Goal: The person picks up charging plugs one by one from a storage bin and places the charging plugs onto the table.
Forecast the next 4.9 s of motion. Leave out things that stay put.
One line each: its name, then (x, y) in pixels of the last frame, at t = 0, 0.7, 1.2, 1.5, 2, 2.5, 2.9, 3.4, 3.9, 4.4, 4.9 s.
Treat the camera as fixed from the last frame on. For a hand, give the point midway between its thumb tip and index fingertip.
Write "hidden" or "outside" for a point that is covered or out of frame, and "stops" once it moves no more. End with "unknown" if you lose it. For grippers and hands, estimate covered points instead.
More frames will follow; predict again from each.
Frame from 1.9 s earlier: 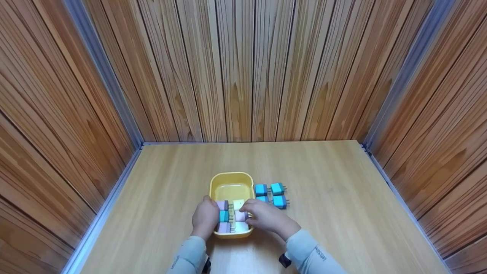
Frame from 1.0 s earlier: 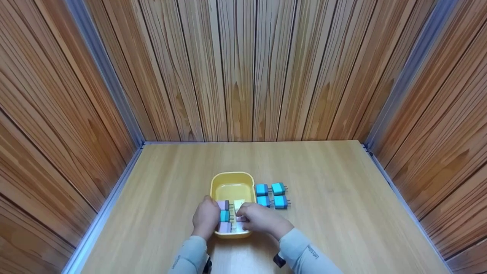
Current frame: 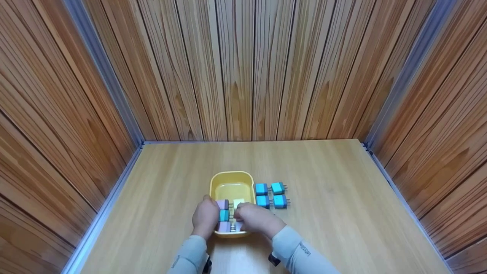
white charging plug: (239, 226) (238, 227) (238, 227) (237, 227) (238, 227) (238, 227) (238, 225) (238, 221) (239, 217) (244, 215) (254, 212)
right hand: (240, 225) (241, 226) (241, 225) (240, 224) (241, 226) (240, 225) (240, 226) (239, 223) (240, 218) (244, 217) (252, 213)

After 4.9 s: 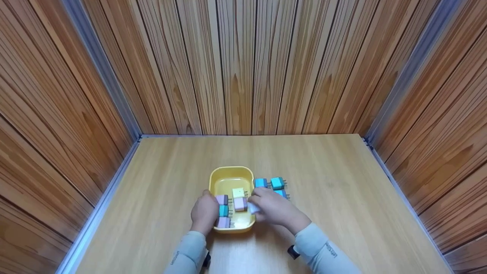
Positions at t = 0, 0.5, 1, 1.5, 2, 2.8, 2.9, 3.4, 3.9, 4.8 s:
white charging plug: (253, 208) (264, 206) (274, 205) (279, 205) (281, 209) (280, 210) (280, 210) (280, 210) (281, 210) (284, 209)
right hand: (252, 209) (264, 206) (274, 204) (280, 205) (282, 208) (280, 210) (281, 210) (281, 209) (274, 199) (246, 198)

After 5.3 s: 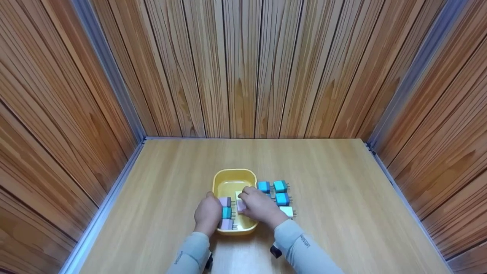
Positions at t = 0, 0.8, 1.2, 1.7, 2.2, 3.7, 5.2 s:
pink charging plug: (240, 205) (240, 207) (240, 207) (241, 207) (241, 204) (266, 187) (294, 183)
right hand: (243, 204) (242, 204) (241, 204) (242, 206) (242, 203) (268, 186) (296, 181)

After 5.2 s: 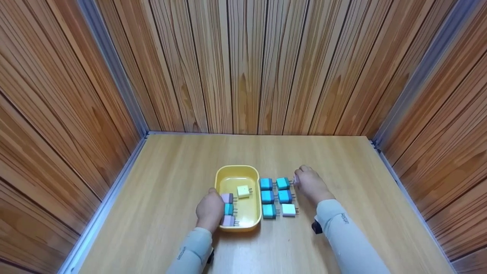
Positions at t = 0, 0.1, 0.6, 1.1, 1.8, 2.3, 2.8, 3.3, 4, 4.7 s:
right hand: (299, 179) (299, 179) (299, 182) (299, 182) (296, 175) (283, 178) (264, 183) (250, 190) (243, 191) (243, 192)

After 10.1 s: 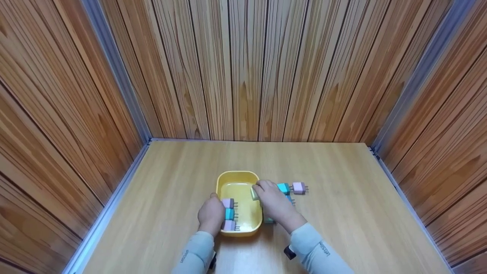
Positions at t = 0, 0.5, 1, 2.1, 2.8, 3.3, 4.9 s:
pale yellow charging plug: (254, 193) (263, 191) (273, 191) (291, 193) (299, 196) (299, 200) (298, 201)
right hand: (261, 193) (271, 190) (278, 193) (298, 194) (305, 185) (305, 187) (300, 195)

